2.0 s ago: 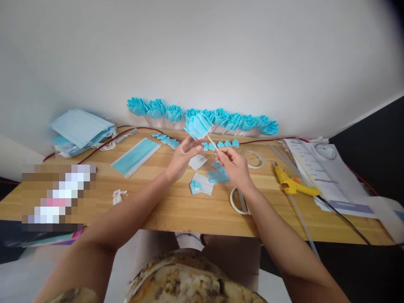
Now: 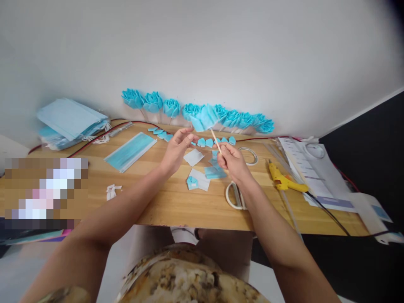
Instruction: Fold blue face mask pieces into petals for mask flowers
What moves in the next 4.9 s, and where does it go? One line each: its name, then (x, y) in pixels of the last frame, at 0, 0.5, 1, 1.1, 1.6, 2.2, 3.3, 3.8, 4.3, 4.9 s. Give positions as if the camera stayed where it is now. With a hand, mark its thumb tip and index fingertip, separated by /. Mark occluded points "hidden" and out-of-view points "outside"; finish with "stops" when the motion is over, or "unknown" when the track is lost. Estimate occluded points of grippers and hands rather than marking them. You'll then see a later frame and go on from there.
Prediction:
blue mask flower on a stick: (205, 118) (209, 116) (204, 119) (202, 120) (199, 123) (205, 143) (295, 147) stops
left hand: (194, 134)/(192, 131) (195, 135)/(193, 132) (192, 130)/(189, 132) (192, 129)/(188, 135) (192, 131)/(191, 126) (209, 155)/(206, 135) (203, 158)/(208, 151) (207, 155)/(210, 151) (196, 166)/(198, 167) (135, 122)/(137, 118)
right hand: (219, 144)/(214, 149) (220, 142)/(215, 147) (218, 144)/(212, 148) (217, 144)/(212, 148) (216, 147)/(211, 149) (216, 150)/(212, 148) (305, 141)/(301, 139) unknown

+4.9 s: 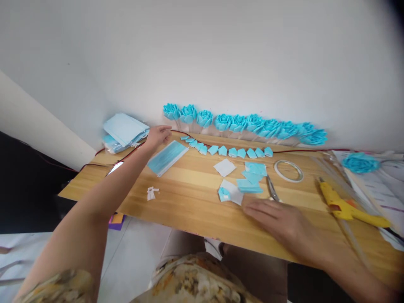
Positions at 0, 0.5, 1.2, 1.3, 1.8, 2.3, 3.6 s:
left hand: (171, 132)/(172, 128) (166, 132)/(170, 130) (162, 134)/(165, 131) (163, 135)/(166, 132) (167, 134)/(167, 129) (178, 142)/(179, 139) (247, 199)/(252, 197)
right hand: (266, 215)/(242, 210) (264, 227)/(253, 210) (261, 222)/(253, 215) (261, 222)/(253, 215) (261, 221)/(252, 215) (259, 223)/(253, 222) (263, 174)/(260, 171)

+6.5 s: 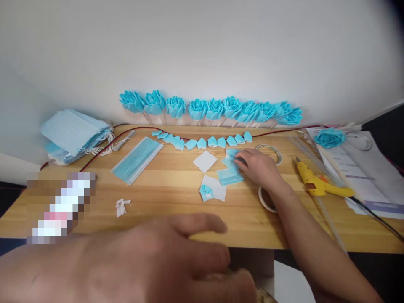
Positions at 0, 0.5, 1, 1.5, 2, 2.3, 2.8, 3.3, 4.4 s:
left hand: (214, 279)/(259, 279) (174, 129)/(180, 113) (161, 125)/(164, 107) (134, 120)/(136, 94) (137, 113)/(116, 96) (143, 109)/(126, 97) (139, 110)/(130, 100) (142, 106)/(116, 84) (151, 125)/(144, 109)

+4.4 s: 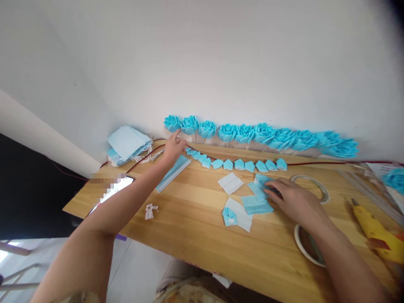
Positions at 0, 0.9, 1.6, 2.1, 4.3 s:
left hand: (184, 143)/(180, 129) (194, 142)/(197, 126) (214, 169)/(221, 160) (206, 149)/(211, 141) (259, 274)/(264, 274)

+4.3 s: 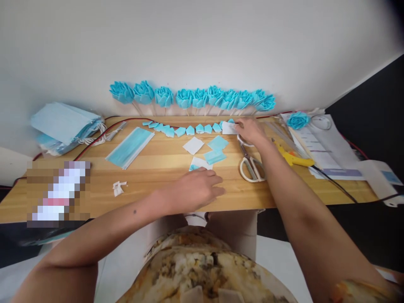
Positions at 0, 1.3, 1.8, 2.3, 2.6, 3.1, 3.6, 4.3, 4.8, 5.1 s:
small blue-and-white cut mask piece: hidden (194, 146) (199, 151) (199, 147) (201, 147) (204, 153) (192, 143) (195, 145) stops
left hand: (217, 196)/(220, 196) (195, 144)/(195, 148) (198, 150)/(196, 146) (197, 147)/(192, 149) (197, 148)/(195, 149) (198, 152)/(199, 144) (194, 143)/(194, 147) (197, 141)/(196, 149) (199, 148)/(195, 147) (200, 148)/(195, 147)

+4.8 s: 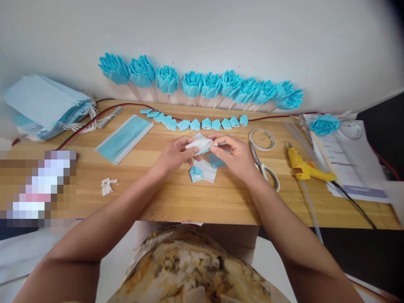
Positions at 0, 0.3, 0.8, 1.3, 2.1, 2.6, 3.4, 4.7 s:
small blue-and-white cut mask piece: (200, 146) (201, 143) (203, 142) (204, 144) (223, 130) (238, 117) (223, 144) hidden
blue face mask without ear loops: (124, 139) (124, 139) (124, 139) (124, 139) (125, 138) (150, 127) (192, 125) (204, 149)
left hand: (204, 150)/(199, 148) (204, 151)/(199, 148) (206, 152)/(198, 142) (198, 154)/(201, 139) (122, 133)/(119, 133) (143, 128)/(135, 129) (185, 119)/(178, 125) (194, 135)/(190, 113)
right hand: (209, 148)/(212, 150) (210, 146)/(214, 148) (212, 145)/(212, 133) (206, 152)/(211, 122) (228, 132)/(228, 114) (231, 129)/(234, 117) (226, 133)/(221, 124) (219, 143)/(220, 156)

